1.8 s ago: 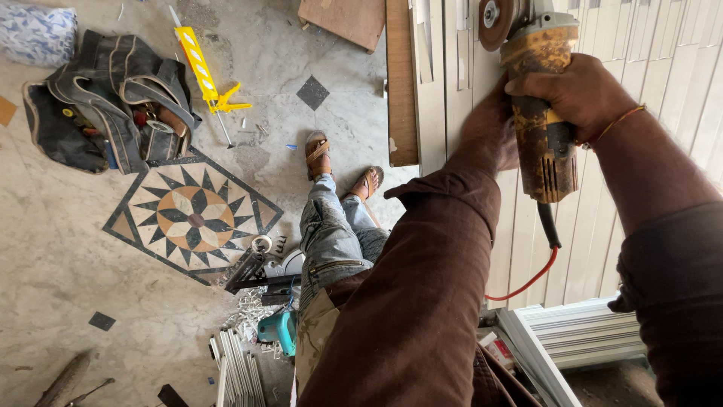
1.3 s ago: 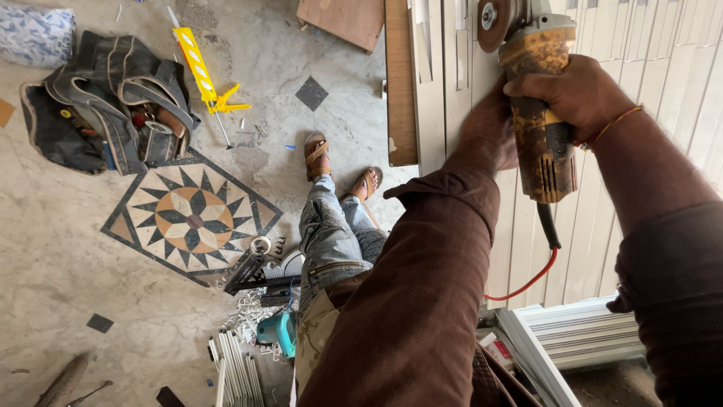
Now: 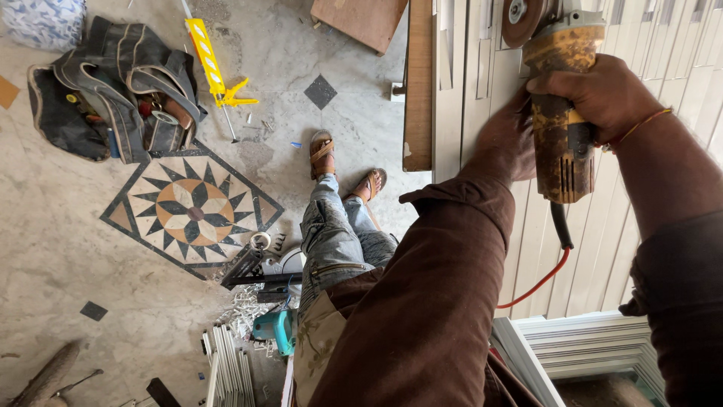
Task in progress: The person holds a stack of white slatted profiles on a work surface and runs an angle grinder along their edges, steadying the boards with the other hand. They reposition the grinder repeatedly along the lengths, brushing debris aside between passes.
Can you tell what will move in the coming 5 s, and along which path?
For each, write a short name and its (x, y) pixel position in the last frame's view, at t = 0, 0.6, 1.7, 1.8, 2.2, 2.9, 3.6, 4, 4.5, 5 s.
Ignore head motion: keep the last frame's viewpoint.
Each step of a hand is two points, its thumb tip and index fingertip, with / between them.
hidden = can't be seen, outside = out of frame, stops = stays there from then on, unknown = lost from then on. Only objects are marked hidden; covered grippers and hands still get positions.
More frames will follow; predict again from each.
yellow angle grinder with red cord: (561, 84) (558, 76) (551, 61) (553, 58) (575, 81) (568, 110) (568, 107) stops
left hand: (554, 155)/(570, 107) (554, 157)/(569, 106) (553, 154)/(554, 119) (552, 150)/(555, 111) (559, 169)/(556, 102) (563, 166)/(575, 99) (564, 162)/(572, 103) stops
right hand: (540, 86)/(538, 82) (538, 79)/(539, 76) (533, 57)/(536, 56) (536, 51)/(536, 49) (555, 81)/(554, 70) (547, 108)/(545, 98) stops

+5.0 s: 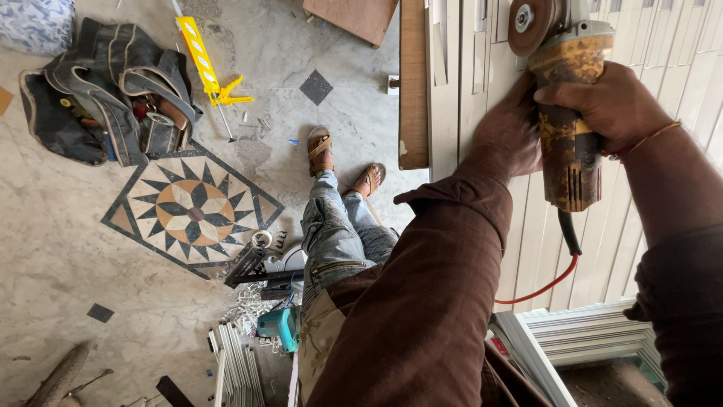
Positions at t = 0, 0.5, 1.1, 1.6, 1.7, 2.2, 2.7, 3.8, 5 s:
yellow angle grinder with red cord: (568, 95) (569, 95) (572, 81) (573, 77) (575, 74) (576, 70) (576, 64) (589, 67) (604, 130)
left hand: (568, 157)/(574, 98) (570, 158)/(577, 97) (572, 161)/(576, 85) (574, 161)/(575, 84) (575, 160)/(574, 82) (571, 163)/(572, 81) (577, 157)/(578, 83) (568, 167)/(567, 98) (595, 183)/(609, 124)
right hand: (545, 96)/(546, 85) (546, 97)/(545, 86) (549, 82)/(548, 74) (552, 80)/(554, 75) (551, 77)/(552, 71) (550, 72)/(550, 65) (551, 67)/(550, 62) (566, 72)/(564, 59) (585, 128)/(581, 125)

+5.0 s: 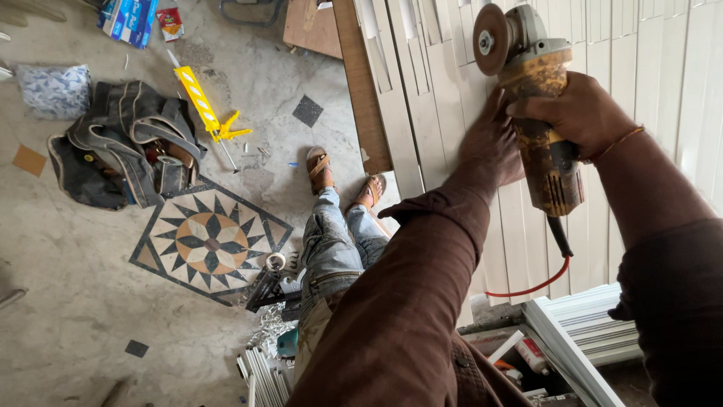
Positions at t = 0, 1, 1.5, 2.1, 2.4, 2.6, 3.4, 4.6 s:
left hand: (545, 160)/(548, 101) (553, 163)/(550, 96) (553, 162)/(550, 98) (552, 170)/(549, 102) (551, 162)/(550, 103) (552, 164)/(549, 104) (551, 165)/(552, 101) (551, 179)/(540, 108)

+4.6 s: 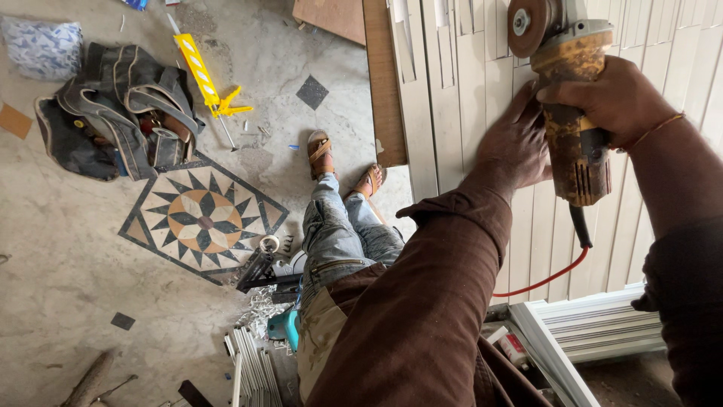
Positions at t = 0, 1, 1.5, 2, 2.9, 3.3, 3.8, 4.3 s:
yellow angle grinder with red cord: (573, 92) (575, 87) (578, 81) (579, 68) (584, 104) (567, 115) stops
left hand: (571, 173)/(566, 99) (573, 180)/(570, 103) (572, 180)/(570, 112) (579, 175)/(569, 113) (569, 176)/(563, 117) (565, 159)/(579, 110) stops
right hand: (550, 95)/(550, 90) (550, 90)/(551, 82) (557, 84)/(555, 78) (556, 69)/(555, 60) (560, 108)/(558, 92) (545, 116)/(546, 107) (542, 114)/(545, 100) (543, 115)/(545, 100)

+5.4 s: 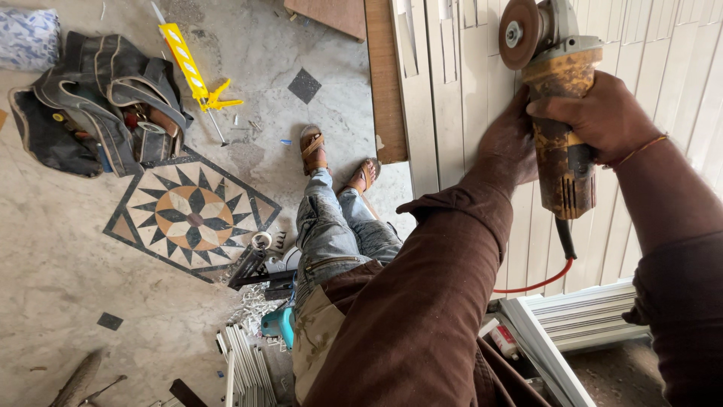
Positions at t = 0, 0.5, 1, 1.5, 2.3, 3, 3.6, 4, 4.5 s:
yellow angle grinder with red cord: (560, 107) (562, 107) (562, 106) (565, 98) (563, 86) (564, 70) (571, 66) (683, 179) outside
left hand: (562, 151)/(576, 105) (563, 153)/(577, 106) (562, 154)/(574, 107) (566, 150)/(580, 97) (561, 149)/(573, 100) (560, 146)/(572, 100) (558, 152)/(568, 102) (573, 165)/(586, 93) (563, 166)/(582, 103)
right hand: (538, 110)/(539, 96) (539, 110)/(539, 95) (539, 108)/(540, 94) (541, 100)/(540, 85) (540, 89)/(540, 76) (541, 75)/(543, 64) (556, 68)/(553, 58) (676, 187)/(649, 157) outside/(643, 381)

